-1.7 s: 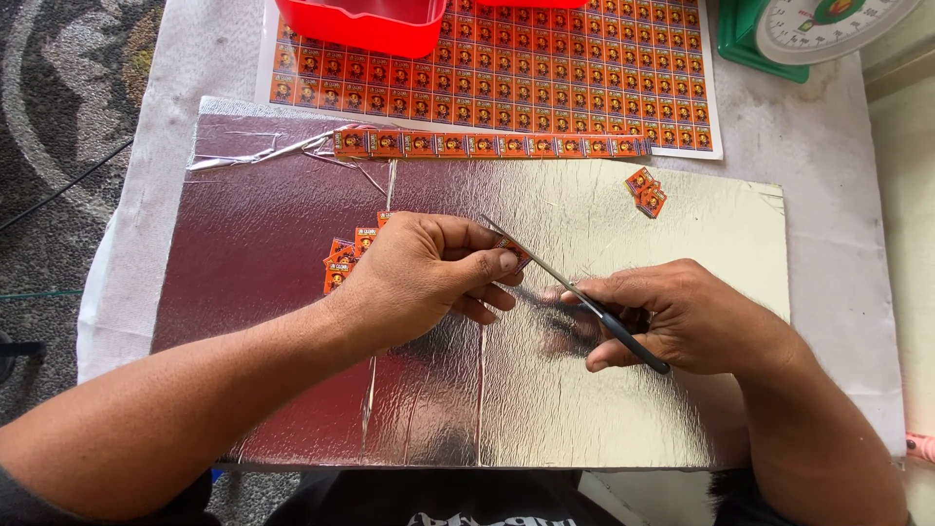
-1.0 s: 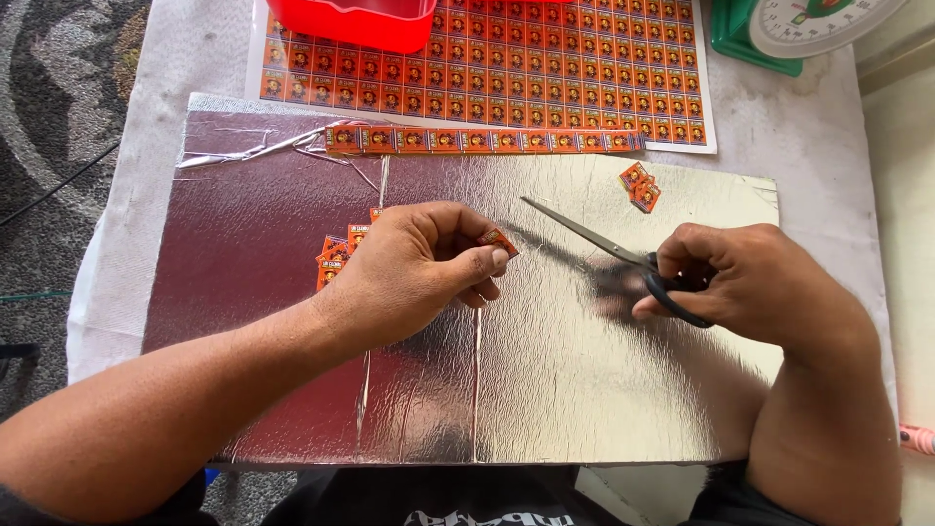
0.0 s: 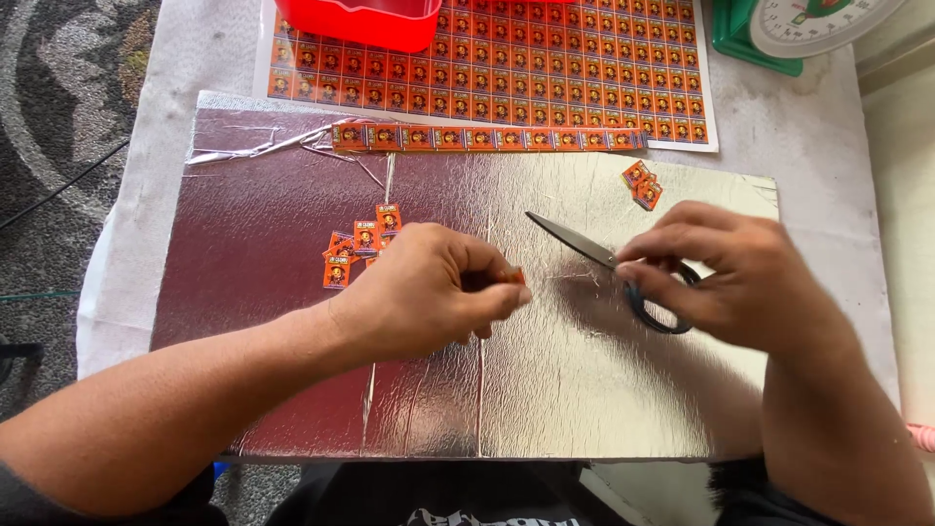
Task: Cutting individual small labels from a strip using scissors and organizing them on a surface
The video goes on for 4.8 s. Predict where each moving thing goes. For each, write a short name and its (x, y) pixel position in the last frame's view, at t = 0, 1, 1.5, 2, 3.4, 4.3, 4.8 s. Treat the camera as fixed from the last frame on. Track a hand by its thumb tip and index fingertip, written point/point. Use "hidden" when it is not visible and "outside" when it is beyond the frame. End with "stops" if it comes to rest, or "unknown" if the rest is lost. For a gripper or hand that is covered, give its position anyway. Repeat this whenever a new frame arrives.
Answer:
small orange label: (514, 278) (615, 210) (651, 189) (652, 193) hidden hidden hidden
small orange label: hidden hidden hidden hidden (504, 342) (542, 330) (542, 330)
left hand: (526, 296)/(511, 314) (517, 320)/(504, 327) (512, 328)/(514, 329) (511, 328)/(513, 327) outside/(589, 502) (429, 165)/(452, 120) (431, 133)/(442, 114)
right hand: (623, 278)/(621, 259) (635, 203)/(634, 199) (673, 179)/(673, 184) (651, 220)/(627, 189) (572, 210)/(548, 159) (572, 193)/(550, 158) (566, 185)/(526, 148)

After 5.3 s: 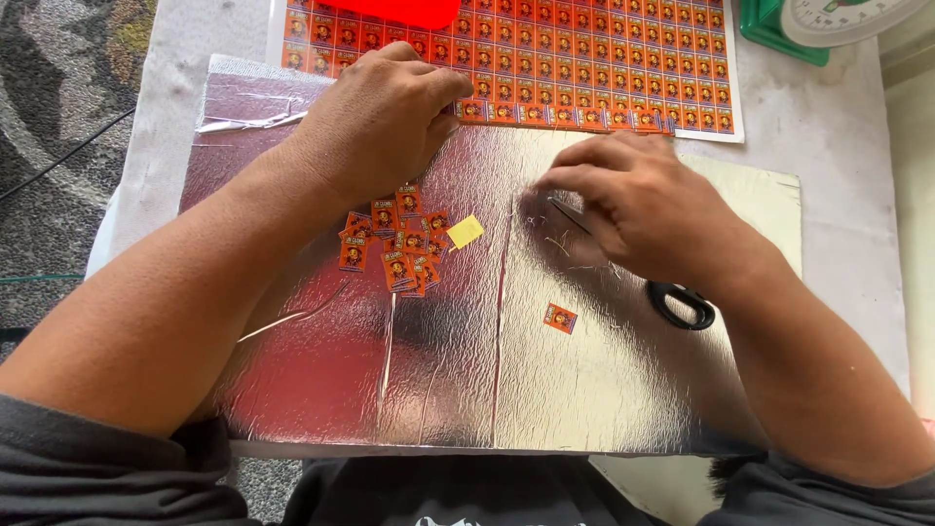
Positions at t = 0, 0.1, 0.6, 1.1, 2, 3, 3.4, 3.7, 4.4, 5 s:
small orange label: (560, 317) (560, 317) (560, 317) (560, 317) (560, 317) (560, 317) (560, 317) (560, 317) (558, 317) (570, 252)
left hand: (453, 109)/(452, 109) (454, 108)/(455, 108) (455, 124)/(469, 96) (453, 120)/(472, 92) (453, 119)/(472, 93) (455, 112)/(461, 110) (543, 238)/(544, 230) (545, 242)/(525, 250) (540, 230)/(548, 233) (547, 246)/(576, 222)
right hand: (582, 202)/(540, 185) (607, 189)/(557, 171) (563, 176)/(542, 175) (580, 141)/(567, 107) (572, 204)/(563, 197) (575, 255)/(549, 244) (576, 254)/(557, 242) (574, 256)/(558, 239) (568, 332)/(544, 308) (582, 260)/(571, 239)

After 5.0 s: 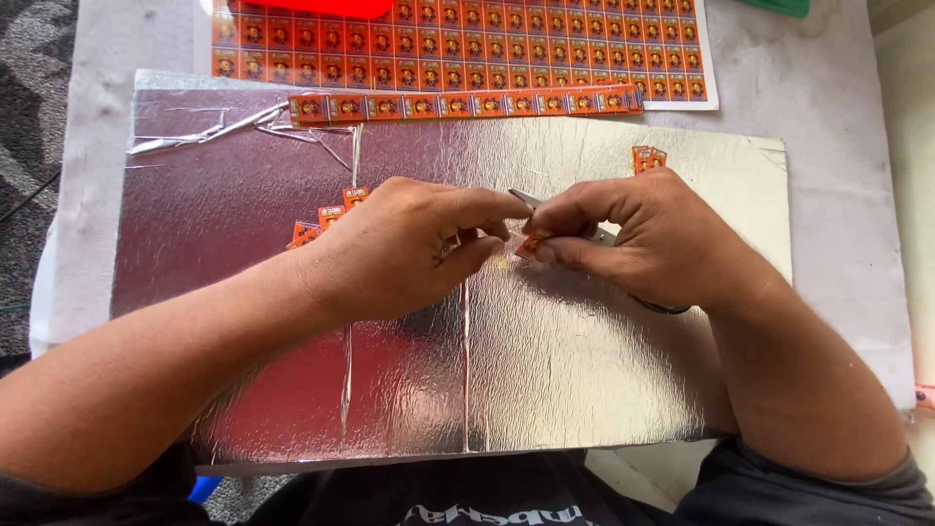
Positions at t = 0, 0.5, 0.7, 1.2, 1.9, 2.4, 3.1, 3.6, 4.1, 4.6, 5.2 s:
black-handled scissors: (599, 238) (599, 238) (599, 238) (599, 238) (612, 241) (614, 265) (595, 307) (591, 310) stops
small orange label: (530, 247) (516, 230) (507, 232) (508, 244) (509, 236) (512, 230) (513, 237) (516, 245) stops
left hand: (499, 244)/(529, 217) (511, 249)/(532, 202) (515, 251)/(530, 213) (507, 258)/(496, 273) (516, 245)/(500, 265) (511, 237)/(506, 262) (520, 244)/(515, 262) (523, 250)/(511, 272) (522, 249)/(515, 270) (522, 252)/(511, 273) (522, 253)/(512, 278)
right hand: (540, 255)/(527, 234) (532, 244)/(560, 207) (527, 240)/(556, 208) (525, 255)/(559, 223) (662, 286)/(622, 230) (656, 323)/(624, 265) (609, 377)/(571, 304) (602, 379)/(574, 304) (596, 371)/(567, 301) stops

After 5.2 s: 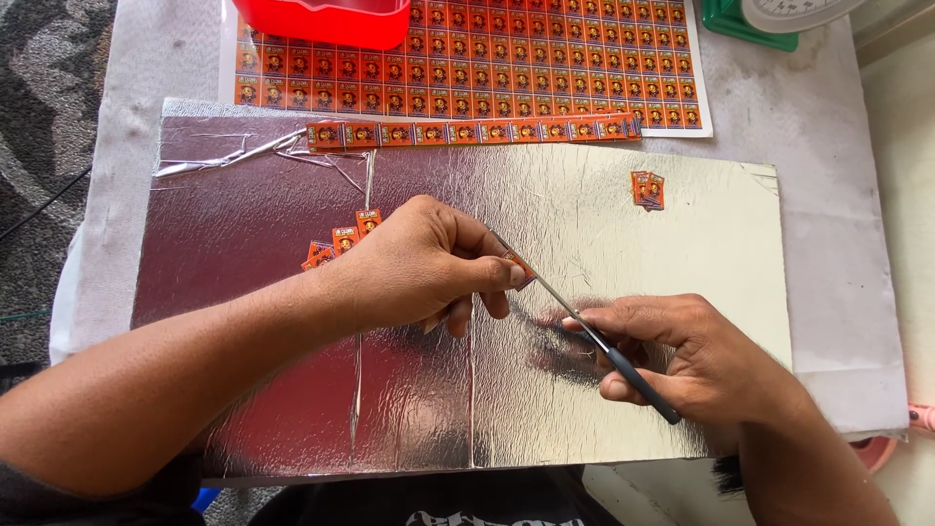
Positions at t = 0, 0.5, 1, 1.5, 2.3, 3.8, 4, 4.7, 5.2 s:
black-handled scissors: (589, 329) (588, 327) (585, 324) (584, 322) (611, 319) (598, 333) stops
left hand: (526, 276)/(516, 298) (526, 276)/(513, 299) (526, 276)/(517, 295) (526, 277)/(516, 297) (523, 275)/(498, 275) (520, 296)/(523, 293) stops
right hand: (597, 390)/(565, 322) (597, 392)/(564, 319) (594, 390)/(564, 321) (596, 390)/(565, 318) (611, 383)/(592, 315) (608, 401)/(574, 327) stops

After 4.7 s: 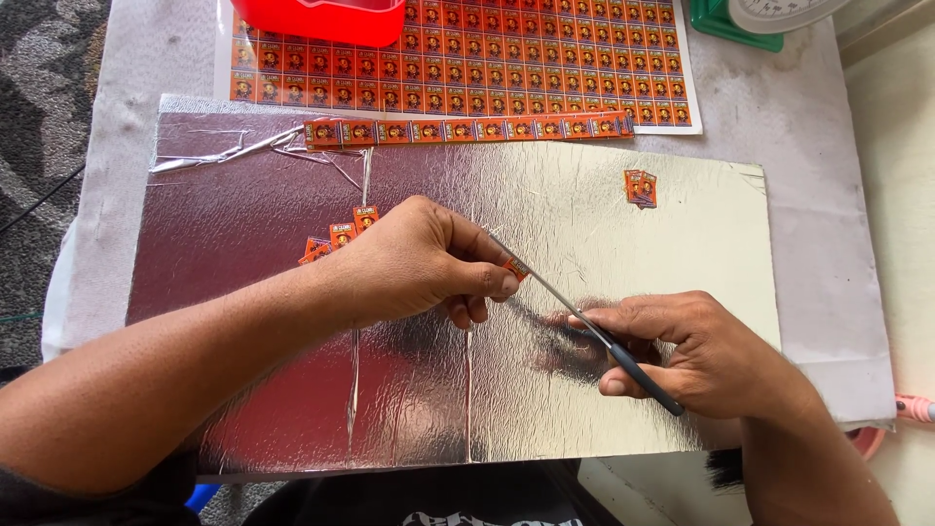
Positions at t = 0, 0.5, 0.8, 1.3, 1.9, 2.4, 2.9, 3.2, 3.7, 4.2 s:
black-handled scissors: (589, 323) (590, 324) (587, 322) (585, 320) (586, 318) (647, 283) (626, 288) (621, 288) (630, 295) (630, 295)
small orange label: (516, 270) (516, 270) (515, 269) (516, 270) (516, 271) (515, 260) (511, 271) (513, 269) (552, 260) (641, 188)
left hand: (515, 287)/(519, 289) (515, 288)/(520, 288) (516, 287)/(520, 286) (516, 287)/(520, 286) (516, 288)/(516, 291) (513, 277)/(522, 273) (509, 275)/(521, 260) (513, 274)/(525, 240) (515, 286)/(531, 246) (455, 209)/(471, 180)
right hand: (601, 389)/(564, 318) (601, 390)/(565, 321) (601, 390)/(568, 318) (601, 388)/(572, 316) (598, 391)/(565, 317) (660, 342)/(693, 311) (668, 340)/(668, 314) (631, 302)/(630, 288) (569, 269)/(565, 246) (676, 167)/(672, 158)

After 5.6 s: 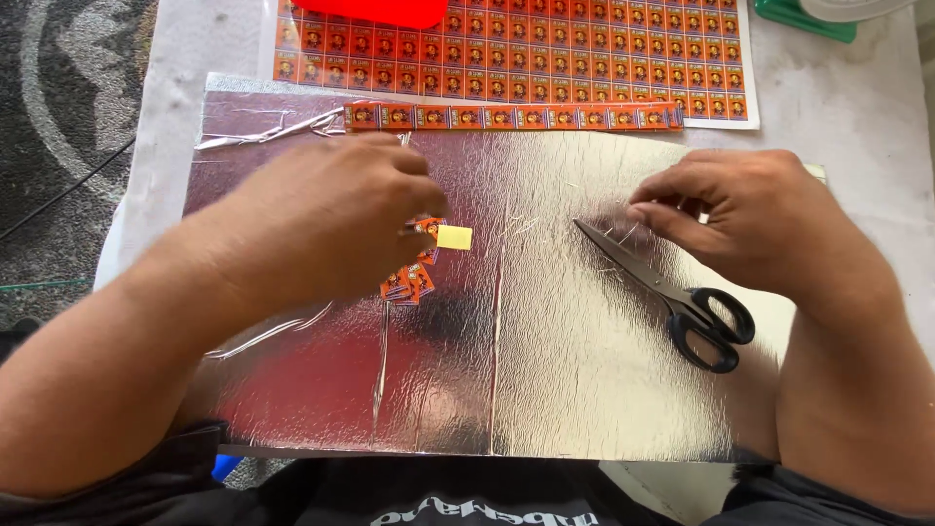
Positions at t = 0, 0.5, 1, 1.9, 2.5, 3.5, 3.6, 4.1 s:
black-handled scissors: (669, 292) (663, 289) (668, 289) (671, 230) stops
small orange label with yellow back: (454, 237) (463, 239) (486, 233) (520, 241) (518, 227) (523, 235) (522, 237) (534, 253)
left hand: (428, 243)/(425, 228) (420, 243)/(428, 248) (489, 228)/(506, 201) (517, 241)/(528, 241) (520, 239)/(521, 239) (529, 257)/(531, 254) (530, 258)/(537, 238) (540, 284)/(549, 229)
right hand: (636, 214)/(638, 207) (695, 344)/(683, 294) (700, 339)/(667, 278) (701, 283)/(674, 226) (714, 263)/(716, 236) (647, 307)/(637, 278) (644, 316)/(634, 283) (618, 292)/(610, 268)

